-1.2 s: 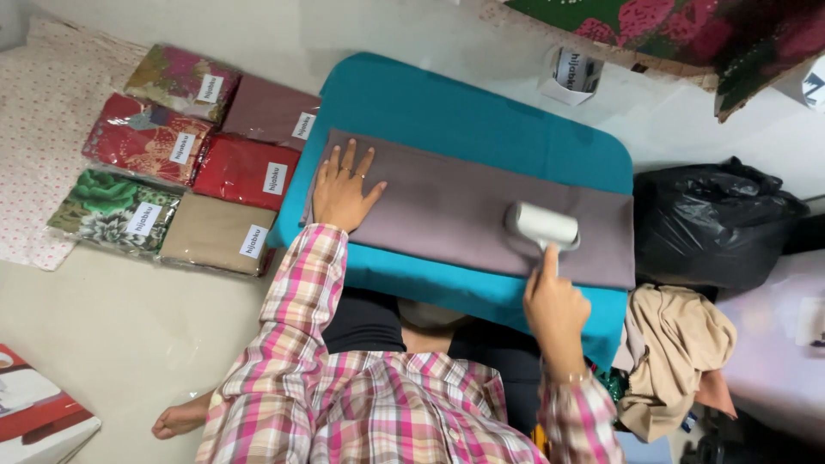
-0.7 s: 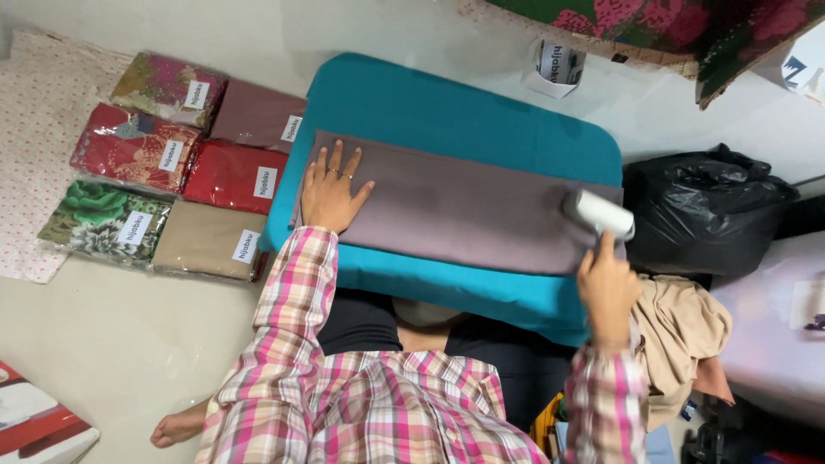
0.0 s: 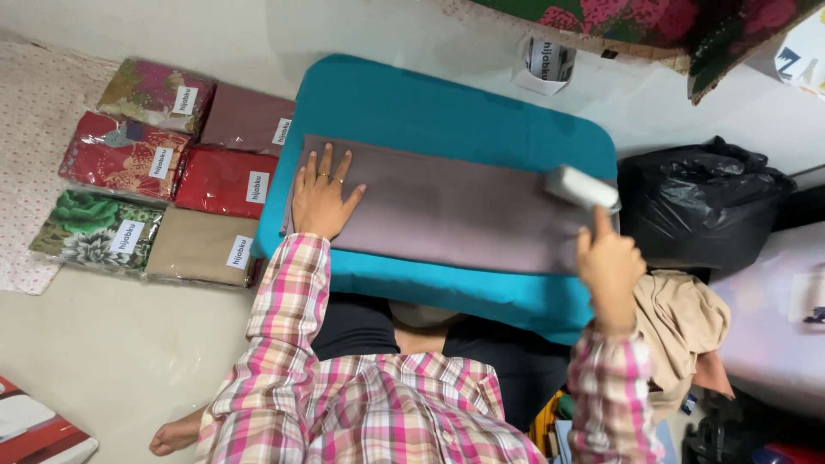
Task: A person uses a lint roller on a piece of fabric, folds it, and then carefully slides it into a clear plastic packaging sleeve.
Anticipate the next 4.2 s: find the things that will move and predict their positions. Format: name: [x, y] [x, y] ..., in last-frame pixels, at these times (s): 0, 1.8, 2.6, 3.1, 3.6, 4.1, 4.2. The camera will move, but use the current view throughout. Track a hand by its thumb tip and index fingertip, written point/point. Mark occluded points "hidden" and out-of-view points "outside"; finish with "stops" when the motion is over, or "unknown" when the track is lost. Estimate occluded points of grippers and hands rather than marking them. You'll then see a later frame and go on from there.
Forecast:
white lint roller: [586, 196] [723, 179] [690, 180] stops
mauve fabric: [445, 208] [445, 208] [447, 207] [388, 204] [380, 200] stops
left hand: [363, 187]/[347, 154] [367, 184]/[350, 150] [492, 206]/[487, 169] [372, 181]/[373, 168] [333, 170]/[326, 152] [320, 166]/[316, 153] [320, 168]/[313, 157]
right hand: [579, 233]/[592, 212] [723, 166]/[735, 146] [601, 233]/[613, 235] [447, 175]/[445, 151] [420, 144]/[422, 135] [434, 149]/[456, 168] [433, 150]/[447, 146]

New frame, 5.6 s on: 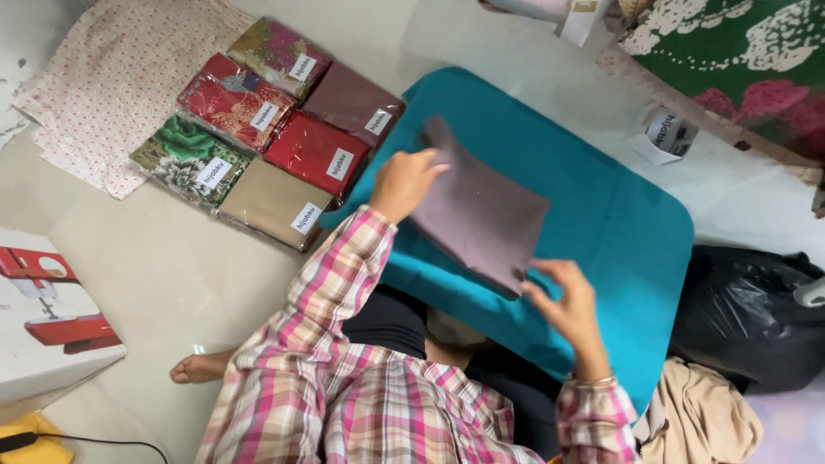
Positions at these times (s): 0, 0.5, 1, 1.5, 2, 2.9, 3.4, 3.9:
mauve fabric: [478, 213] [572, 247] [514, 240] [507, 248] [516, 216] stops
left hand: [443, 169]/[433, 159] [545, 169]/[571, 152] [474, 286]/[478, 282] [443, 277]/[479, 268] [485, 197]/[475, 202] [485, 181]/[473, 173] [484, 179]/[478, 169] [490, 162]/[478, 160]
right hand: [521, 287]/[531, 265] [661, 201]/[663, 189] [556, 311]/[540, 299] [536, 299]/[522, 283] [559, 238]/[553, 249] [559, 188]/[561, 199] [571, 193]/[565, 208] [571, 181]/[569, 192]

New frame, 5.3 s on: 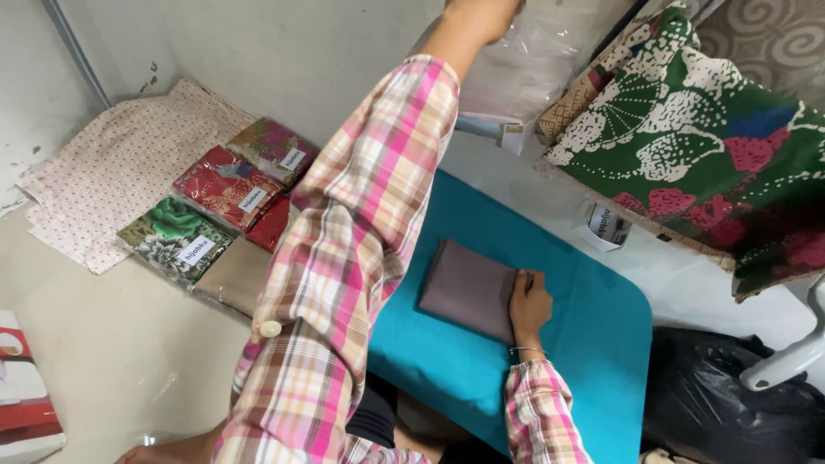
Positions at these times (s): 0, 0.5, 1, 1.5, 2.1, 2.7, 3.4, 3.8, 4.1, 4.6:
clear plastic sleeve: hidden hidden [446, 47] [489, 313] [484, 349] [501, 343] [412, 331] [378, 336] [386, 325] [385, 315]
right hand: [525, 270]/[524, 275] [525, 272]/[526, 276] [525, 277]/[531, 277] [569, 341]/[542, 292] [500, 343]/[513, 325] [523, 341]/[531, 340] [491, 366]/[486, 366] [432, 410]/[429, 386] [520, 304]/[549, 296] [510, 284]/[526, 283]

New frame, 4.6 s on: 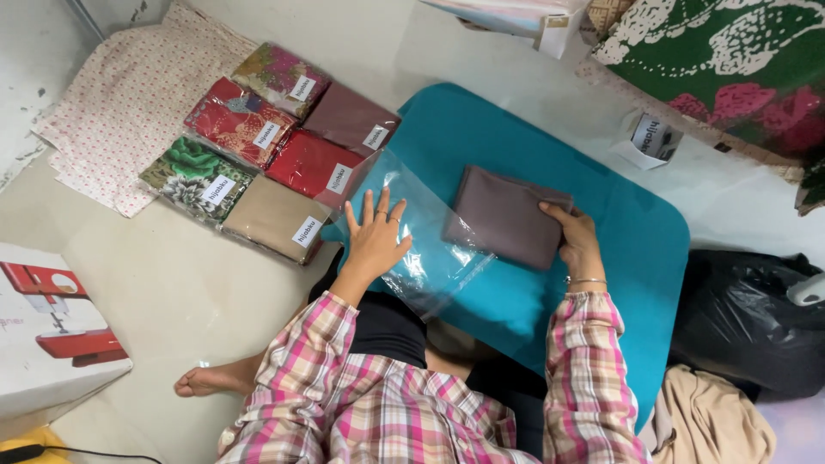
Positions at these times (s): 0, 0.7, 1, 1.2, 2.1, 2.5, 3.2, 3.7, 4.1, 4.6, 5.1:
mauve fabric: [508, 218] [587, 303] [593, 303] [585, 298] [577, 300] [585, 306] [589, 310] [583, 306] [577, 297] [550, 313] [542, 301]
clear plastic sleeve: [412, 235] [455, 184] [453, 190] [453, 190] [453, 190] [453, 190] [453, 190] [453, 190] [455, 184] [478, 205] [476, 207]
left hand: [408, 237]/[402, 203] [512, 219]/[515, 188] [569, 301]/[582, 273] [557, 283]/[571, 252] [467, 240]/[473, 235] [552, 312]/[559, 244] [554, 286]/[571, 265] [560, 292]/[560, 269] [474, 233]/[468, 230] [499, 251]/[493, 248] [510, 266]/[508, 260]
right hand: [539, 202]/[555, 202] [634, 298]/[648, 298] [609, 290]/[634, 273] [571, 285]/[594, 261] [585, 315]/[575, 306] [585, 322]/[594, 306] [614, 339]/[616, 313] [572, 336]/[574, 323] [568, 325]/[576, 313] [554, 323]/[554, 324] [532, 314]/[540, 307]

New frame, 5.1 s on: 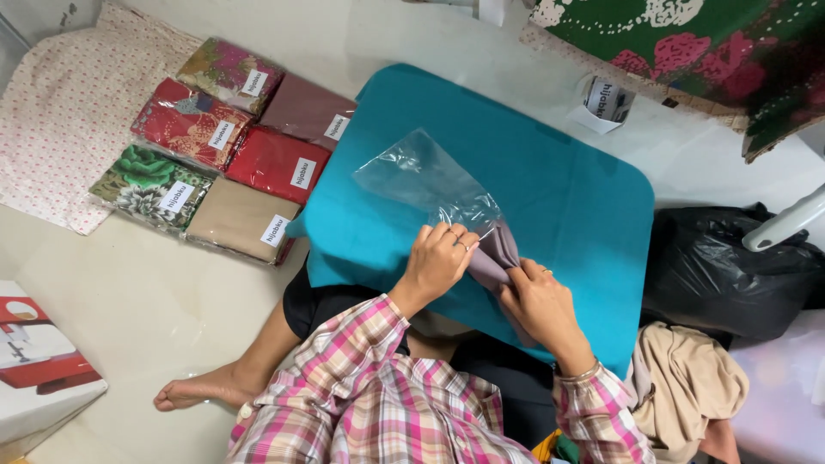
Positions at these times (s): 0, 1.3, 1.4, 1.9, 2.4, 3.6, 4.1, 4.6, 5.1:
mauve fabric: [508, 277] [500, 266] [504, 264] [500, 255] [481, 252] [491, 249] [485, 226] [472, 227] [464, 220]
clear plastic sleeve: [432, 189] [473, 176] [477, 173] [480, 191] [464, 186] [473, 217] [479, 229] [470, 228] [466, 231]
left hand: [477, 245]/[475, 240] [471, 226]/[478, 225] [474, 229]/[476, 229] [478, 224]/[436, 197] [482, 220]/[466, 217] [488, 245]/[478, 237] [504, 265]/[496, 254] [484, 314]/[468, 285] [489, 306]/[480, 277]
right hand: [506, 290]/[513, 283] [496, 271]/[499, 265] [499, 268]/[503, 263] [500, 262]/[503, 254] [511, 255]/[520, 246] [516, 268]/[510, 264] [508, 249]/[505, 249] [509, 243]/[494, 240] [514, 245]/[500, 248]

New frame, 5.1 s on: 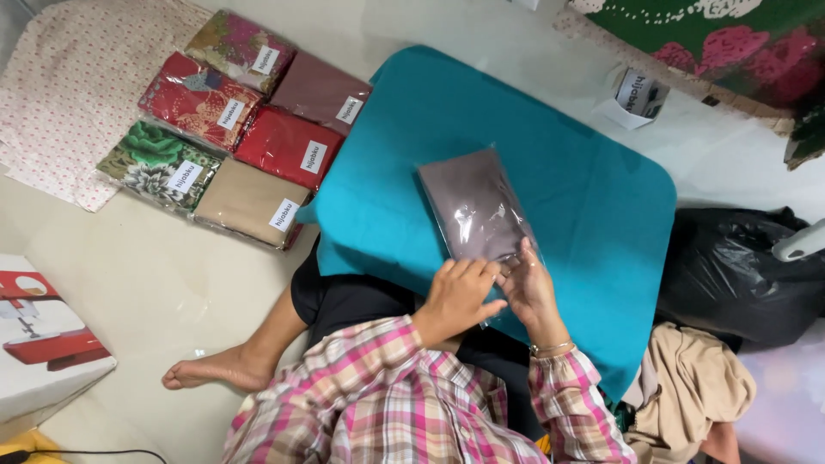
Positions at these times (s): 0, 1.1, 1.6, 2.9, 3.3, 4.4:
left hand: [498, 303]/[489, 273] [517, 294]/[525, 285] [526, 275]/[520, 263] [495, 195]/[501, 171] [499, 209]/[504, 179] [493, 255]/[502, 247]
right hand: [525, 241]/[510, 243] [476, 259]/[481, 224] [467, 237]/[486, 195] [467, 223]/[486, 190] [476, 235]/[492, 198] [495, 306]/[513, 266]

